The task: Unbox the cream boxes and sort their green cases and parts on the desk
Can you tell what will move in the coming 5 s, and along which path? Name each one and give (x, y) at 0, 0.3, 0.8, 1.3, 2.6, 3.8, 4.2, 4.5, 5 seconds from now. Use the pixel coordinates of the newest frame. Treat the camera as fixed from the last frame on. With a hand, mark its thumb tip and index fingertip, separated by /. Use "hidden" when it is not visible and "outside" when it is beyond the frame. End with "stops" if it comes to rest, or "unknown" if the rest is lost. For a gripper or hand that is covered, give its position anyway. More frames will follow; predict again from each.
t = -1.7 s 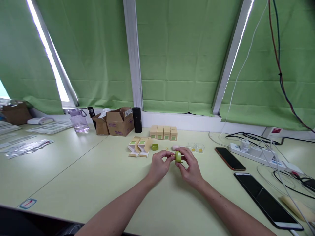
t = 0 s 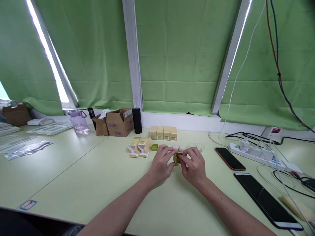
green plastic case shell: (177, 158) (177, 159) (177, 157) (176, 156) (170, 150) (158, 140) (161, 135) (163, 146) (163, 147)
left hand: (175, 161)/(179, 153) (175, 162)/(180, 153) (174, 159)/(179, 152) (173, 159)/(178, 151) (168, 154)/(170, 145) (159, 141)/(158, 144) (161, 140)/(160, 139) (162, 148)/(163, 143) (160, 150)/(163, 144)

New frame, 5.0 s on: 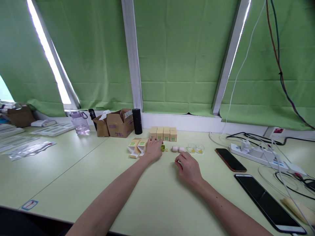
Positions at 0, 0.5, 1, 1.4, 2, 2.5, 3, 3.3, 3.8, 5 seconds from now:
small gold clip: (179, 161) (172, 150) (168, 150) stops
small cream cardboard box: (174, 136) (174, 136) (174, 136) (174, 136) (174, 136) (174, 136) (173, 135) (173, 135) (175, 132) (169, 165)
left hand: (160, 151)/(163, 145) (151, 146)/(153, 141) (148, 147)/(152, 144) (148, 148)/(152, 145) (152, 149)/(156, 148) (155, 156)/(157, 159) (156, 156)/(157, 159) (157, 156)/(158, 159) (156, 155)/(157, 158) (161, 164)/(164, 161)
right hand: (180, 161)/(177, 163) (177, 150)/(173, 152) (172, 149)/(169, 151) (172, 150)/(169, 151) (190, 140)/(188, 140) (192, 134)/(190, 132) (178, 137)/(175, 135) (178, 138)/(175, 135) (179, 133)/(179, 127) (174, 171)/(173, 158)

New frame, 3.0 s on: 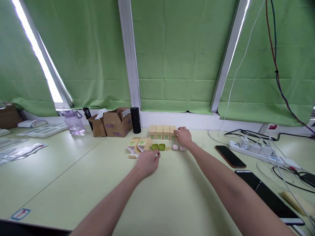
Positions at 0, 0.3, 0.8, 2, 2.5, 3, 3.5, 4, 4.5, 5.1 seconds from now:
small cream cardboard box: (173, 134) (173, 134) (175, 130) (171, 164) (172, 165) (172, 164) (173, 164) (174, 162) (172, 155) (173, 156)
left hand: (157, 155)/(158, 158) (158, 155)/(159, 158) (157, 154)/(158, 157) (162, 163)/(165, 160) (162, 163)/(164, 164) (164, 166)/(165, 169) (159, 160)/(162, 162) (175, 172)/(168, 158) (166, 159)/(169, 152) (169, 163)/(177, 159)
right hand: (178, 136)/(175, 133) (178, 136)/(175, 134) (179, 131)/(179, 125) (176, 170)/(175, 156) (178, 168)/(177, 160) (181, 160)/(178, 155) (183, 167)/(178, 153) (180, 170)/(176, 153) (180, 165)/(183, 149) (180, 168)/(182, 153)

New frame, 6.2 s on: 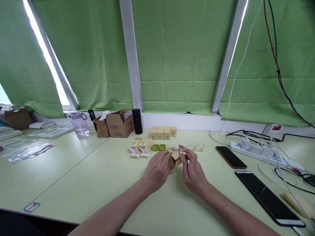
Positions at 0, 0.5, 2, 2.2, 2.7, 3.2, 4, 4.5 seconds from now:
small cream cardboard box: (175, 159) (173, 162) (171, 162) (171, 162) (172, 163) (173, 163) (169, 157) (162, 146)
green case with clear cover: hidden hidden (171, 161) (171, 161) (176, 163) (177, 164) (179, 156) (185, 153)
left hand: (170, 166)/(173, 155) (172, 169)/(171, 156) (170, 170)/(170, 154) (169, 169)/(170, 154) (172, 171)/(175, 154) (171, 167)/(177, 155) (167, 162)/(172, 149) (162, 153)/(157, 139)
right hand: (184, 161)/(183, 149) (190, 158)/(181, 150) (184, 168)/(174, 170) (184, 169)/(174, 170) (182, 160)/(180, 162) (180, 161)/(179, 164) (183, 153)/(184, 155) (190, 148)/(190, 151)

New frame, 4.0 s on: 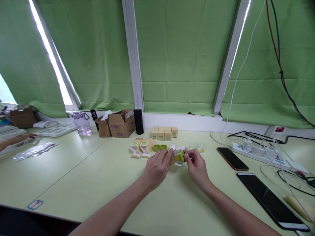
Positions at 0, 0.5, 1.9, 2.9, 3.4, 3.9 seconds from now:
small cream cardboard box: (170, 157) (163, 146) (174, 149) (174, 144) (174, 145) (173, 146)
green case with clear cover: (180, 156) (187, 154) (183, 166) stops
left hand: (168, 162)/(173, 149) (163, 154)/(159, 139) (168, 148)/(172, 143) (173, 156)/(168, 143) (172, 157)/(169, 144) (172, 161)/(168, 145)
right hand: (184, 154)/(185, 156) (191, 148)/(192, 152) (180, 154)/(177, 152) (178, 147)/(176, 147) (177, 150)/(176, 147) (176, 151)/(176, 147)

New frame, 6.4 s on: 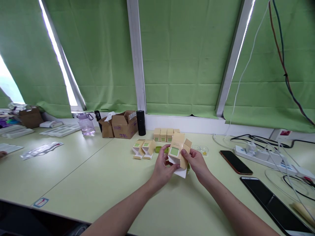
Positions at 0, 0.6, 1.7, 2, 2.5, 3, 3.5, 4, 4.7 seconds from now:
small cream cardboard box: (179, 151) (180, 152) (176, 156) (176, 156) (161, 143) (144, 165) stops
left hand: (182, 164)/(171, 147) (173, 156)/(172, 148) (168, 156)/(170, 155) (168, 157)/(171, 158) (161, 147)/(156, 146) (143, 160)/(136, 163) (143, 162)/(136, 165) (150, 150)/(151, 152) (186, 173)/(186, 162)
right hand: (182, 149)/(178, 151) (182, 149)/(180, 151) (197, 148)/(193, 147) (193, 154)/(191, 153) (193, 154)/(190, 153) (192, 155)/(189, 154) (192, 156)/(188, 155) (192, 155)/(188, 154) (189, 160)/(186, 160)

